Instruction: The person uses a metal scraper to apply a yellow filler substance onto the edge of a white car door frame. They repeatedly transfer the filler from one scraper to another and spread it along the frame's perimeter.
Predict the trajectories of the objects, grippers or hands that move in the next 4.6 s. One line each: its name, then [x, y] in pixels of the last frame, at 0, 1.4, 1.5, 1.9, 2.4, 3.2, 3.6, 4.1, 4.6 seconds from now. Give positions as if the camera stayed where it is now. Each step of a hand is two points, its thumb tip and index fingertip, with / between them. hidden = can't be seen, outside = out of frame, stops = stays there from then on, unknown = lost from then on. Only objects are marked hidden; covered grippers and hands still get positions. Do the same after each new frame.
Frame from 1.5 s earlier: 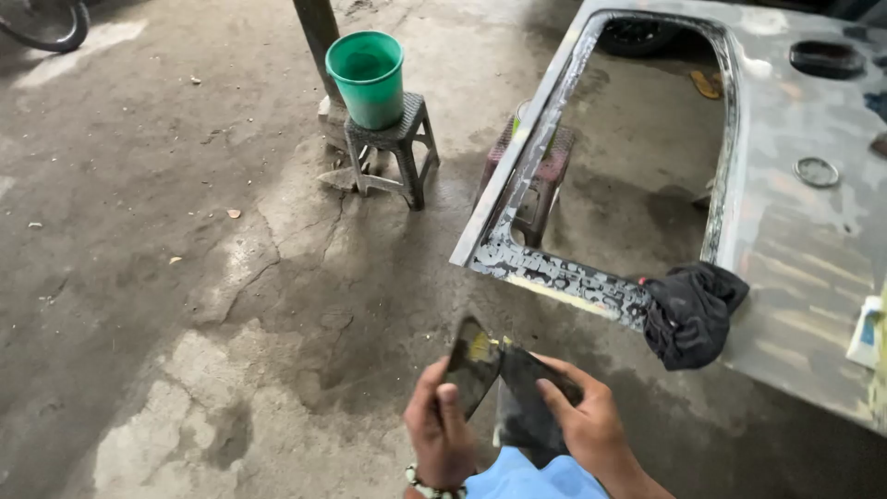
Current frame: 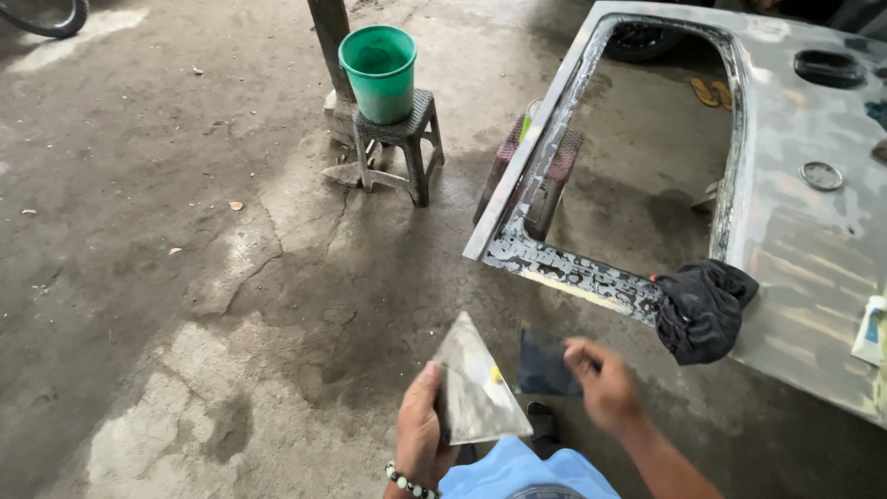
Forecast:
square metal scraper: [473, 388] [492, 372] [492, 369] [462, 380] [459, 377] [492, 356] [488, 311] [564, 309] [513, 309]
dark metal scraper: [549, 365] [523, 399] [523, 398] [531, 347] [547, 364] [544, 334] [563, 363] [579, 351] [558, 298]
left hand: [431, 366]/[455, 367] [495, 390]/[489, 357] [496, 390]/[488, 355] [422, 373]/[446, 378] [425, 355]/[445, 358] [472, 339]/[461, 332] [466, 298]/[454, 298] [558, 321]/[560, 295] [472, 293]/[491, 300]
right hand: [571, 355]/[565, 348] [516, 386]/[507, 363] [520, 384]/[510, 361] [539, 354]/[526, 327] [571, 339]/[566, 341] [564, 328]/[548, 332] [579, 358]/[560, 358] [583, 340]/[577, 322] [568, 321]/[557, 294]

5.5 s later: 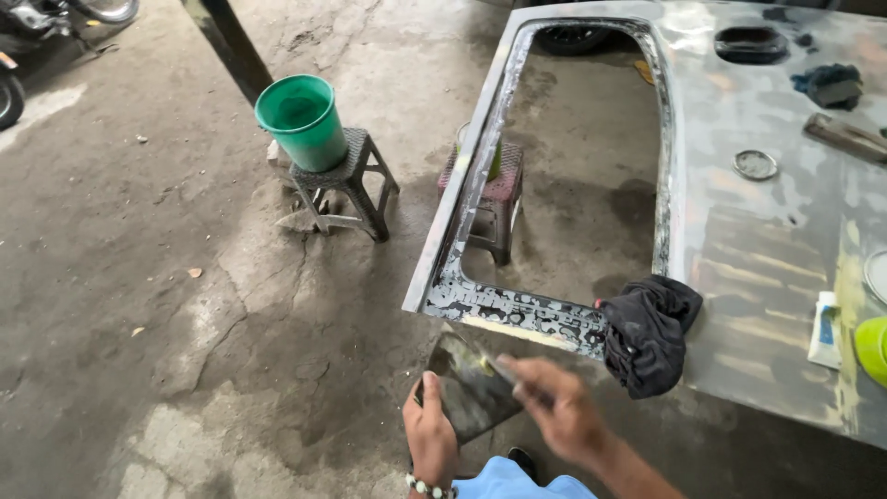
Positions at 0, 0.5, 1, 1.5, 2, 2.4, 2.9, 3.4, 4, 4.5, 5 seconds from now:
square metal scraper: [468, 385] [467, 367] [438, 356] [441, 370] [389, 333] [389, 353] [375, 339] [371, 334] [385, 339] [407, 363] [411, 337]
dark metal scraper: [502, 371] [514, 396] [495, 393] [483, 332] [482, 390] [434, 318] [431, 354] [452, 389] [433, 377] [443, 330] [449, 333]
left hand: [427, 376]/[446, 381] [461, 383]/[461, 371] [390, 348]/[414, 348] [428, 368]/[435, 359] [354, 324]/[371, 327] [360, 340]/[378, 340] [361, 359]/[370, 340] [342, 330]/[351, 323] [351, 328]/[369, 343] [377, 350]/[382, 348] [401, 353]/[407, 340]
right hand: [514, 391]/[501, 363] [521, 384]/[514, 370] [503, 390]/[496, 372] [493, 329]/[491, 313] [489, 383]/[492, 375] [444, 325]/[443, 301] [444, 353]/[446, 346] [463, 373]/[471, 374] [435, 366]/[441, 357] [455, 337]/[450, 324] [466, 325]/[468, 317]

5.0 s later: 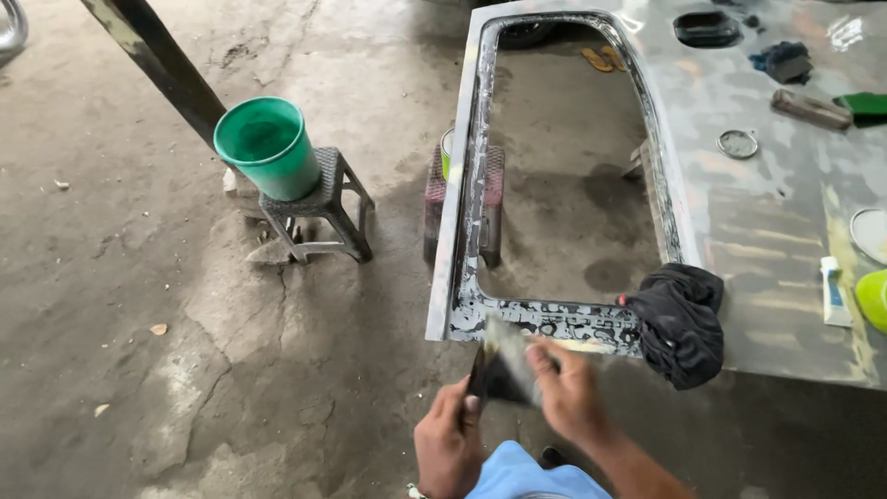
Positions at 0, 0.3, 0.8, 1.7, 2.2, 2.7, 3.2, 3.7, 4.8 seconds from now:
square metal scraper: [477, 374] [460, 380] [473, 392] [470, 373] [457, 375] [466, 385] [462, 386] [468, 382] [511, 433]
dark metal scraper: [511, 362] [516, 392] [510, 365] [518, 396] [512, 401] [515, 385] [534, 371] [534, 373] [550, 362]
left hand: [473, 394]/[471, 377] [418, 372]/[436, 380] [438, 385]/[452, 393] [464, 386]/[468, 362] [444, 387]/[443, 370] [427, 374]/[447, 375] [420, 373]/[439, 384] [423, 368]/[445, 376] [502, 389]/[532, 404]
right hand: [533, 352]/[526, 341] [515, 386]/[507, 367] [516, 381]/[508, 367] [534, 383]/[536, 376] [520, 391]/[518, 386] [510, 387]/[503, 367] [558, 366]/[542, 354] [560, 377]/[534, 374] [564, 310]/[551, 325]

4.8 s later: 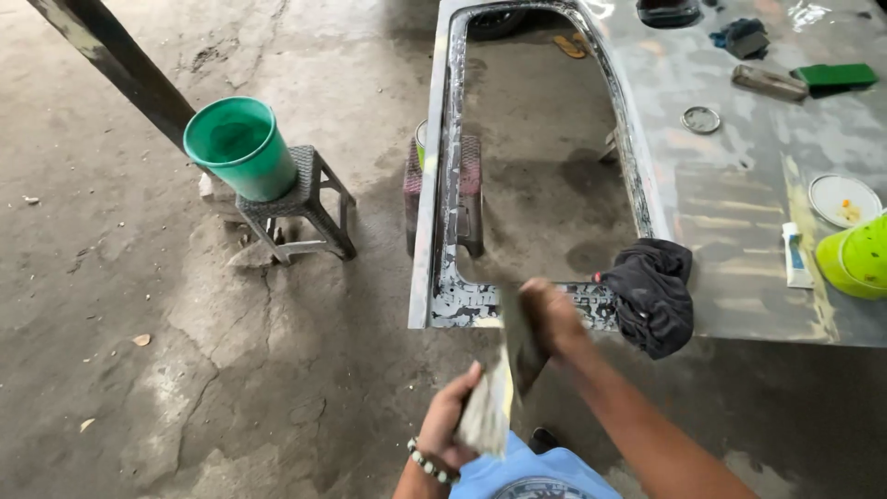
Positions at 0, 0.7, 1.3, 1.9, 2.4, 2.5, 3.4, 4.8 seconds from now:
square metal scraper: [488, 408] [458, 358] [451, 385] [447, 367] [464, 362] [466, 358] [527, 341] [480, 356]
dark metal scraper: [523, 337] [519, 392] [496, 338] [522, 362] [544, 372] [565, 364] [558, 368] [527, 375]
left hand: [477, 366]/[507, 378] [440, 359]/[443, 346] [416, 375]/[436, 387] [413, 353]/[434, 350] [443, 345]/[465, 348] [443, 339]/[464, 344] [524, 351]/[522, 333] [471, 366]/[469, 358]
right hand: [532, 286]/[522, 301] [526, 373]/[520, 360] [504, 342]/[495, 322] [539, 348]/[532, 348] [556, 329]/[537, 343] [579, 323]/[551, 332] [559, 356]/[552, 338] [529, 355]/[526, 341]

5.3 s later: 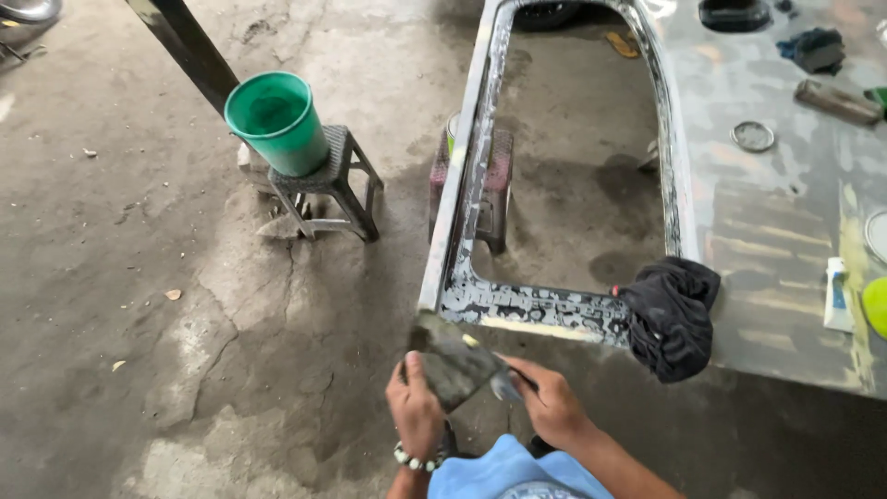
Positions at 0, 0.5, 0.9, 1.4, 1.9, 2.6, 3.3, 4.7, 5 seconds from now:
square metal scraper: [450, 360] [468, 367] [445, 347] [459, 369] [473, 374] [450, 362] [468, 380] [456, 375] [454, 365]
dark metal scraper: [507, 381] [517, 321] [522, 389] [531, 335] [504, 340] [504, 376] [506, 336] [495, 365] [485, 346]
left hand: [413, 357]/[432, 370] [449, 367]/[451, 375] [426, 353]/[431, 351] [435, 367]/[442, 382] [461, 377]/[463, 373] [449, 369]/[449, 378] [445, 376]/[448, 387] [454, 370]/[458, 371] [419, 355]/[432, 361]
right hand: [510, 378]/[500, 355] [533, 324]/[521, 311] [532, 372]/[527, 364] [551, 323]/[541, 314] [525, 321]/[516, 322] [515, 353]/[505, 350] [534, 323]/[519, 315] [511, 341]/[507, 339] [504, 345]/[497, 337]

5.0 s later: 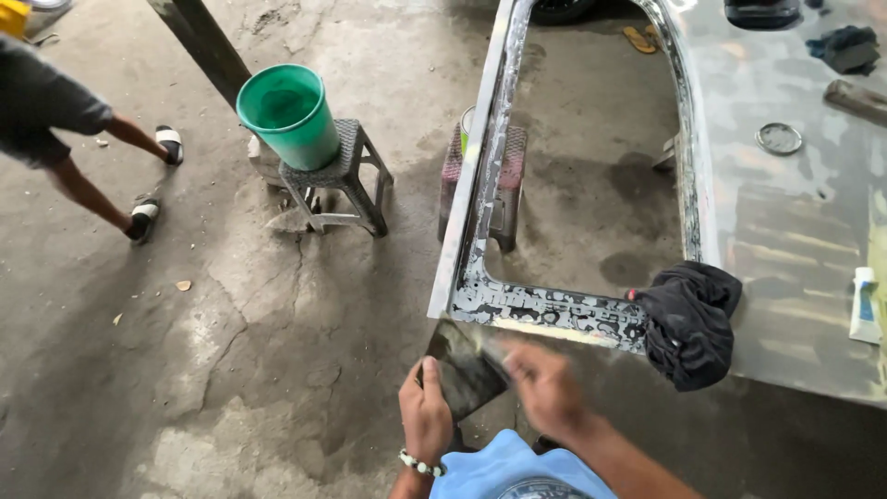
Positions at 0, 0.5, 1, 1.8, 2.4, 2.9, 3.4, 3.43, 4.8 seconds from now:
square metal scraper: [463, 370] [457, 361] [452, 359] [456, 378] [455, 373] [440, 367] [455, 348] [449, 344] hidden
dark metal scraper: [496, 352] [519, 381] [510, 395] [513, 339] [518, 363] [526, 382] [523, 396] [527, 390] [567, 320]
left hand: [428, 360]/[441, 365] [435, 363]/[439, 362] [412, 353]/[430, 369] [423, 368]/[437, 381] [412, 361]/[427, 383] [395, 357]/[414, 381] [411, 340]/[428, 361] [411, 339]/[428, 357] [480, 377]/[495, 385]
right hand: [516, 352]/[508, 342] [536, 351]/[524, 352] [516, 380]/[513, 364] [525, 347]/[517, 336] [533, 371]/[519, 358] [539, 372]/[530, 370] [543, 378]/[534, 380] [545, 378]/[536, 377] [571, 320]/[572, 311]

